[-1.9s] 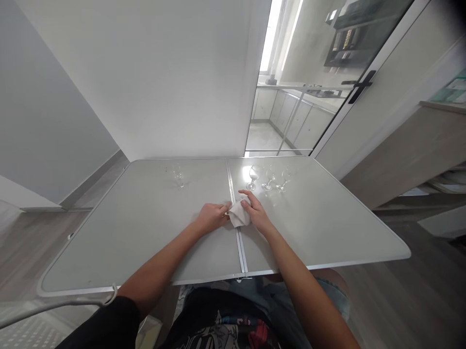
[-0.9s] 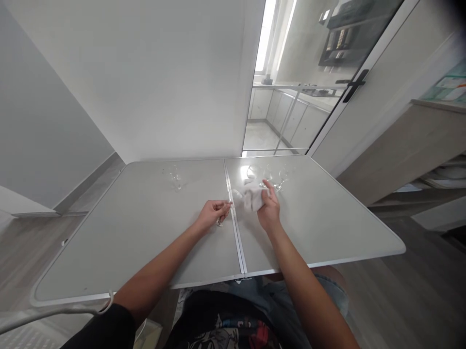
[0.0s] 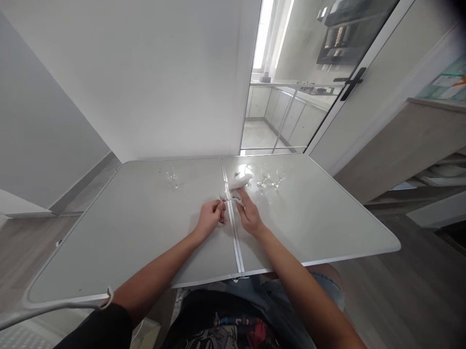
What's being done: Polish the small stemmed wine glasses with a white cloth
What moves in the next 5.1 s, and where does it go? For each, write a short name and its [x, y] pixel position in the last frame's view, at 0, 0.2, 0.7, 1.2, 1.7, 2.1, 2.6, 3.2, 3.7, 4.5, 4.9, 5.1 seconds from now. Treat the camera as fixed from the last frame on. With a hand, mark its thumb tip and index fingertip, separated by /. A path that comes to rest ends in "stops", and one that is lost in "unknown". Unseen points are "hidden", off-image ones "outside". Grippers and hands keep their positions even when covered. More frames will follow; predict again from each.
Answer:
white cloth: [240, 181] [213, 194] [225, 184] [213, 191] [227, 187] [212, 193] [224, 184] [218, 199] [213, 217] [222, 205] [232, 204] [230, 202]
small stemmed wine glass: [234, 198] [226, 201] [235, 195] [226, 196] [236, 196] [225, 198] [233, 194] [217, 187] [213, 195] [202, 190] [209, 195] [208, 194]
left hand: [227, 202]/[225, 212] [227, 209]/[225, 213] [226, 206]/[225, 216] [224, 207]/[223, 213] [226, 207]/[226, 215] [223, 204]/[221, 213] [227, 209]/[226, 215] [218, 199]/[210, 210] [208, 188]/[214, 189] [205, 192]/[198, 182] [218, 200]/[206, 186] [218, 202]/[207, 187]
right hand: [237, 203]/[234, 189] [230, 209]/[219, 204] [244, 183]/[235, 182] [225, 201]/[216, 197] [246, 182]/[236, 181] [225, 205]/[215, 205] [240, 182]/[235, 184] [221, 201]/[218, 190] [219, 209]/[216, 209] [227, 206]/[228, 201] [227, 204]/[234, 193] [225, 203]/[233, 191]

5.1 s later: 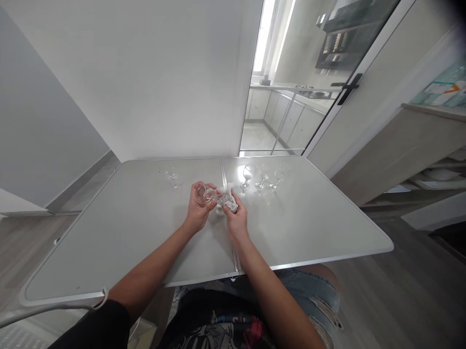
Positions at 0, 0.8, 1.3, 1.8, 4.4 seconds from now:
white cloth: [228, 203] [232, 207] [217, 211] [244, 209] hidden
small stemmed wine glass: [207, 195] [212, 202] [205, 197] [252, 185] hidden
left hand: [217, 202]/[206, 187] [225, 212]/[214, 194] [214, 201]/[205, 187] [224, 206]/[216, 193] unknown
right hand: [223, 204]/[231, 191] [226, 205]/[232, 197] [216, 211]/[217, 201] [247, 196]/[246, 200] unknown

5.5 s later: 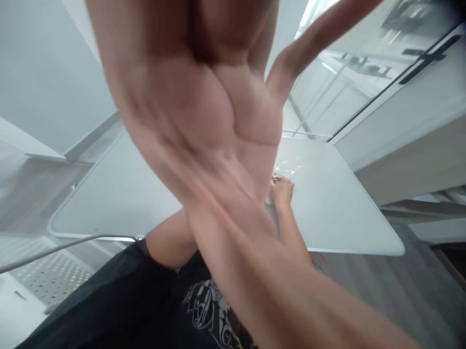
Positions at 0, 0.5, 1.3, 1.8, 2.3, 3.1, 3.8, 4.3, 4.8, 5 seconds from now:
white cloth: hidden [269, 203] [261, 190] [264, 190] [267, 195] [249, 191] [247, 196] [242, 183] [241, 183] [244, 181]
small stemmed wine glass: [188, 149] [188, 149] [188, 149] [188, 149] [190, 151] [241, 189] [241, 195] [235, 182] stops
right hand: [272, 183]/[271, 184] [271, 184]/[270, 185] [270, 181]/[269, 180] [270, 181]/[276, 179] [272, 194]/[272, 193] [247, 198]/[252, 170] [251, 200]/[255, 171] [247, 192]/[241, 163] [246, 194]/[238, 171] [250, 192]/[248, 163]

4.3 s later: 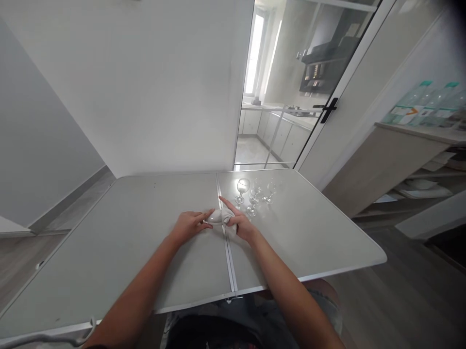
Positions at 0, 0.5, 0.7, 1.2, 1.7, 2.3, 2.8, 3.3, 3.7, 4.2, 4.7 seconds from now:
white cloth: [224, 217] [223, 217] [226, 214] [223, 217] [226, 220] [212, 208] [228, 222] [219, 224] [234, 220] [220, 219] [237, 223]
small stemmed wine glass: [215, 218] [216, 218] [218, 217] [217, 219] [222, 223] [220, 218] [223, 216] [220, 220] [227, 216] [216, 218] [228, 221]
left hand: [213, 227]/[214, 212] [215, 224]/[215, 224] [218, 225]/[216, 209] [218, 226]/[217, 220] [217, 222]/[214, 230] [213, 224]/[215, 226] [216, 220]/[217, 219] [214, 224]/[216, 227] [220, 220]/[219, 218] [214, 223]/[213, 223] [221, 230]/[221, 232]
right hand: [229, 225]/[220, 199] [229, 227]/[218, 207] [232, 224]/[226, 197] [228, 227]/[219, 206] [229, 227]/[217, 211] [219, 231]/[211, 218] [234, 204]/[229, 206] [218, 228]/[213, 216] [240, 203]/[225, 206] [217, 229]/[209, 214] [234, 209]/[227, 214]

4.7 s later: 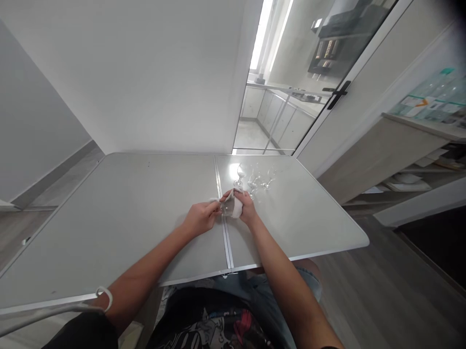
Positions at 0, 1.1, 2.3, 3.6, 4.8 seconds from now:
white cloth: [235, 207] [213, 204] hidden [225, 206] [229, 208]
small stemmed wine glass: [228, 204] [205, 195] [213, 203] [212, 201] [230, 190]
left hand: [218, 212]/[218, 214] [210, 195]/[203, 184] [220, 214]/[210, 195] [220, 213]/[210, 193] [214, 206]/[211, 189]
right hand: [233, 192]/[225, 197] [209, 207]/[210, 206] unknown

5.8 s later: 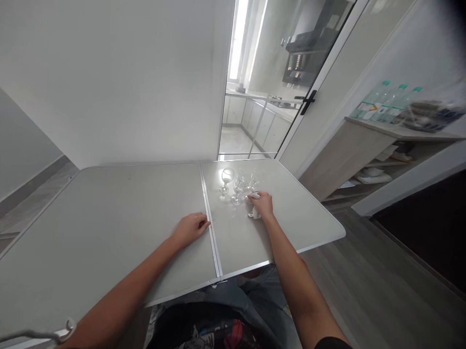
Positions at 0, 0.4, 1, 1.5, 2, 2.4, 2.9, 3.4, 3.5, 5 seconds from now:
white cloth: [254, 207] [245, 220] [214, 219] [214, 219] [245, 221] [253, 213] [252, 213] [252, 213] [253, 212] [203, 217]
small stemmed wine glass: [237, 191] [237, 191] [237, 191] [237, 191] [237, 191] [237, 191] [235, 192] [225, 186] [221, 185] [145, 197]
small stemmed wine glass: [252, 189] [248, 195] [248, 195] [248, 195] [248, 195] [248, 194] [250, 193] [249, 192] [248, 191] [169, 193]
left hand: [208, 222]/[203, 229] [209, 225]/[204, 231] [206, 226]/[207, 229] [205, 226]/[207, 229] [210, 221]/[211, 213] [232, 205]/[226, 199] [243, 194]/[235, 188] [230, 191]/[226, 188] [226, 191]/[222, 186] [142, 202]/[126, 197]
right hand: [250, 196]/[251, 196] [244, 213]/[244, 214] [212, 223]/[212, 221] [211, 222]/[211, 221] [248, 207]/[248, 199] [251, 199]/[258, 190] [249, 197]/[253, 188] [251, 194]/[251, 191] [251, 194]/[251, 191] [201, 199]/[203, 193]

